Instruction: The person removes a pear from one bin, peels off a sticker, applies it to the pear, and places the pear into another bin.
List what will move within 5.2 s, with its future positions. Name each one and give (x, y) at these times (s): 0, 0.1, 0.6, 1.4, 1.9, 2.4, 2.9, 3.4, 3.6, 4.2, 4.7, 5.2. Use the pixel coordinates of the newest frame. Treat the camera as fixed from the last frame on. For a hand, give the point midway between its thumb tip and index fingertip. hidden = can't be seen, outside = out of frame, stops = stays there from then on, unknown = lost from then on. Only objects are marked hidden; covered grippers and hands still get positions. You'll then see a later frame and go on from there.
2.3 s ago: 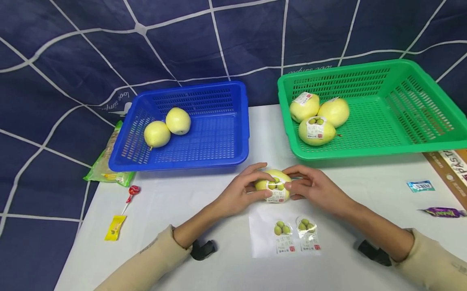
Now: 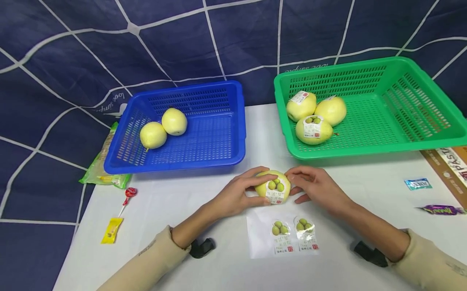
yellow pear: (272, 187) (273, 187) (273, 186) (302, 165) (335, 131) (351, 135) (349, 136) stops
left hand: (272, 191) (272, 191) (272, 190) (297, 162) (331, 125) (349, 132) (350, 139) (348, 131) (346, 123) (151, 156) (145, 164) (146, 166)
right hand: (286, 178) (293, 174) (414, 146) (415, 136) stops

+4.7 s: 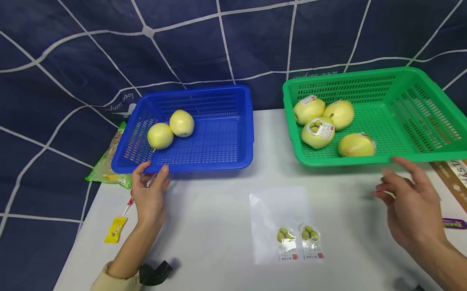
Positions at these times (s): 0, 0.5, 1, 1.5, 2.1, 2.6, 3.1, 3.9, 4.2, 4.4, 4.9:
yellow pear: (182, 124) (182, 124) (182, 124) (181, 123) (184, 124) (215, 130) (278, 184) (276, 195) (274, 197) stops
left hand: (152, 164) (154, 166) (153, 167) (155, 167) (154, 167) (154, 166) (154, 167) (192, 184) (243, 192) (257, 191) (260, 194)

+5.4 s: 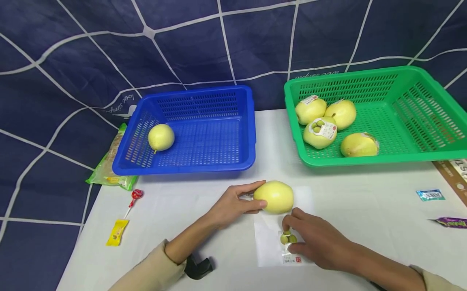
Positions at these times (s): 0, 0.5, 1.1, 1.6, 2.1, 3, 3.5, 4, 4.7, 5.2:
pear label sticker: (290, 247) (283, 242) (276, 204) (276, 201) (276, 203) (274, 201) (276, 199) (278, 202) stops
left hand: (264, 194) (264, 195) (264, 198) (265, 199) (269, 201) (271, 202) (269, 205) (273, 204) (274, 202) (273, 207)
right hand: (286, 247) (290, 239) (283, 200) (277, 198) (274, 200) (270, 202) (274, 200) (277, 192) (278, 188) (312, 172)

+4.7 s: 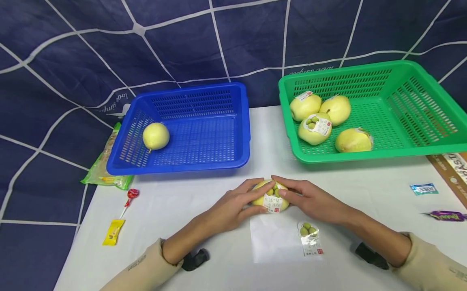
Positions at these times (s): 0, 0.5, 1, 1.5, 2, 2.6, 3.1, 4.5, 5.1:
yellow pear: (271, 196) (270, 198) (271, 197) (271, 197) (326, 137) (343, 136) (344, 139) stops
pear label sticker: (274, 199) (272, 201) (273, 200) (275, 200) (329, 134) (349, 135) stops
left hand: (268, 200) (268, 204) (269, 203) (274, 204) (324, 136) (345, 136) (348, 143) (205, 163) (150, 170)
right hand: (273, 185) (306, 169) unknown

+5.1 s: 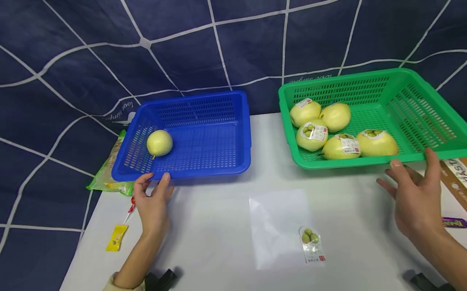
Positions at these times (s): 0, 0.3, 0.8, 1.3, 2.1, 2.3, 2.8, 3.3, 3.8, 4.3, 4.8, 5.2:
yellow pear: (159, 143) (159, 143) (159, 143) (158, 143) (158, 145) (158, 149) (157, 154) (173, 144) (244, 181) (273, 198) stops
left hand: (154, 175) (154, 174) (154, 173) (156, 173) (155, 174) (155, 173) (156, 174) (155, 173) (155, 174) (148, 178) (235, 198) (265, 198)
right hand: (408, 156) (338, 172) (192, 139) (142, 129) (144, 147) (146, 149) (148, 151) (162, 142) (240, 180) (269, 199) (271, 201) (271, 204)

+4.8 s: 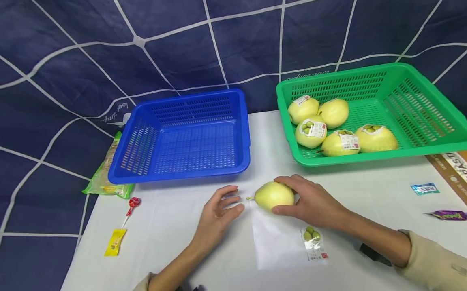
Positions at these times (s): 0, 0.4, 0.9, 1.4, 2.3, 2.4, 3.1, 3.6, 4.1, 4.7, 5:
pear label sticker: (314, 243) (314, 243) (314, 243) (306, 244) (279, 207) (278, 205) (276, 199) (278, 203) (280, 207) (280, 209) (277, 203)
left hand: (235, 197) (266, 197) (263, 198) (264, 199) (264, 201) (264, 201) (269, 198) (270, 203) (274, 207) (273, 209) (272, 201)
right hand: (272, 200) (272, 203) (299, 232) (309, 235) (273, 201) (274, 206) (271, 203) (275, 198) (280, 195) (283, 194) (278, 203)

